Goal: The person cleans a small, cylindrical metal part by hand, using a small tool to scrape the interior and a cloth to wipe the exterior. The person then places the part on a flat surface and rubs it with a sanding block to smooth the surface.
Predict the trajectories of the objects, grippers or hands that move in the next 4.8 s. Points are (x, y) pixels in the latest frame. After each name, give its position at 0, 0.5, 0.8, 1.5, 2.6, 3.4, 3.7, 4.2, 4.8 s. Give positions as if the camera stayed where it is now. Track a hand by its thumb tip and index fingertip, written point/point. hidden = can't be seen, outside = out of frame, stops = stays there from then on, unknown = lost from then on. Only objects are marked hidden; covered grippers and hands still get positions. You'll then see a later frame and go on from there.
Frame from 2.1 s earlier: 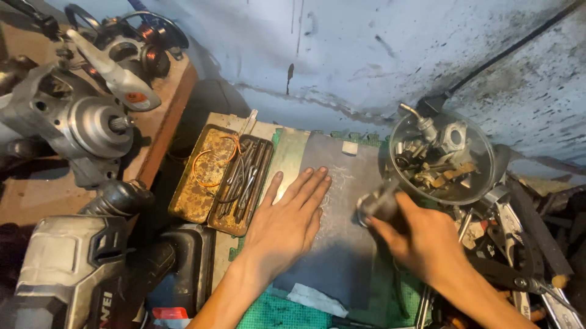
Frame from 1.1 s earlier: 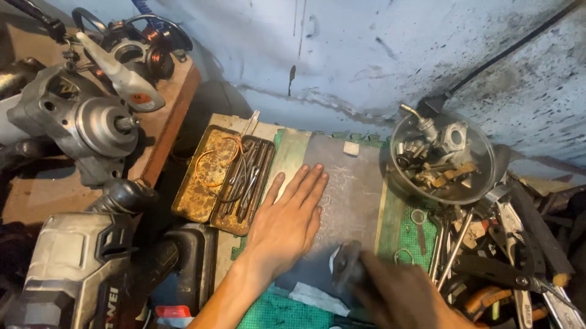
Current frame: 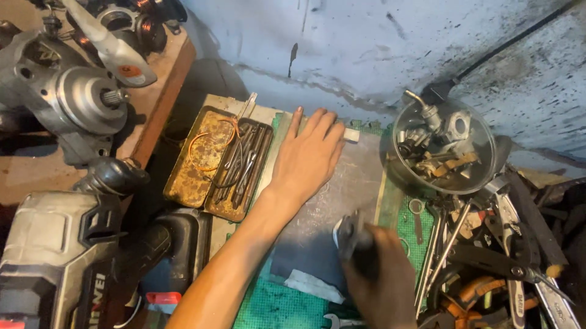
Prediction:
curved metal intake pipe with flanges: (357, 241) (348, 167) (344, 216) (348, 209) (349, 259) (351, 230) (344, 153) (340, 237) (348, 168)
left hand: (341, 143)/(338, 127) (331, 145)/(332, 135) (335, 144)/(332, 136) (336, 143)/(332, 136) (298, 236)/(327, 136) (301, 237)/(330, 133) (301, 234)/(321, 132) (291, 264)/(315, 151) (292, 266)/(316, 154)
right hand: (348, 254)/(366, 224) (354, 182)/(354, 148) (360, 241)/(343, 196) (366, 229)/(350, 186) (376, 290)/(343, 240) (364, 256)/(359, 207) (343, 175)/(355, 140) (349, 262)/(348, 215) (348, 188)/(356, 154)

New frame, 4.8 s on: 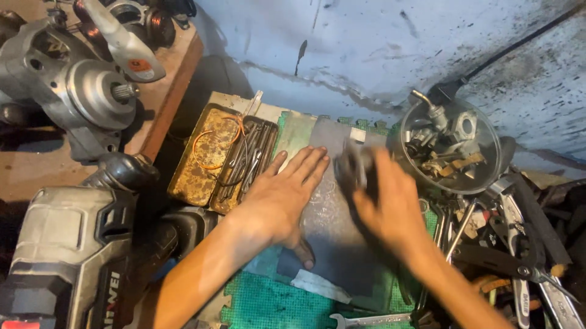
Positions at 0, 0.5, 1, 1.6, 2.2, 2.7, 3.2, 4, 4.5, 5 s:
curved metal intake pipe with flanges: (358, 169) (357, 161) (357, 260) (341, 283) (361, 269) (332, 246) (341, 190) (383, 199) (368, 232) (364, 240)
right hand: (359, 189)/(367, 154) (357, 185)/(367, 150) (365, 284)/(365, 234) (353, 285)/(349, 241) (379, 285)/(369, 239) (344, 253)/(348, 214) (337, 208)/(355, 174) (370, 223)/(384, 183) (367, 260)/(372, 215) (363, 259)/(367, 226)

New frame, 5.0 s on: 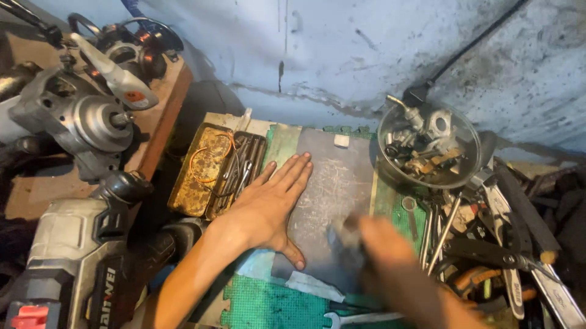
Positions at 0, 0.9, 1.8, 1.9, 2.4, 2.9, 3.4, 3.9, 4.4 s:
curved metal intake pipe with flanges: (348, 239) (327, 200) (418, 214) (421, 208) (383, 237) (394, 254) (358, 251) (366, 256) (341, 230)
left hand: (297, 272)/(311, 162) (299, 275)/(312, 162) (301, 279)/(312, 178) (338, 275)/(323, 173) (413, 273)/(384, 183) (387, 255)/(371, 192) (391, 269)/(355, 194) (378, 273)/(360, 203) (353, 250)/(344, 207)
right hand: (349, 258)/(349, 226) (333, 216)/(338, 189) (439, 211)/(413, 190) (426, 207)/(406, 188) (386, 240)/(349, 229) (351, 253)/(410, 187) (412, 208)/(411, 197) (402, 248)/(387, 231) (364, 268)/(388, 221)

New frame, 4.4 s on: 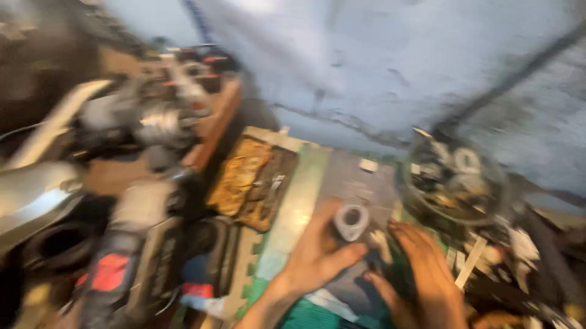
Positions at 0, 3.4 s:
left hand: (363, 250)/(357, 212) outside/(64, 320)
right hand: (372, 271)/(397, 228) (192, 257)/(178, 220)

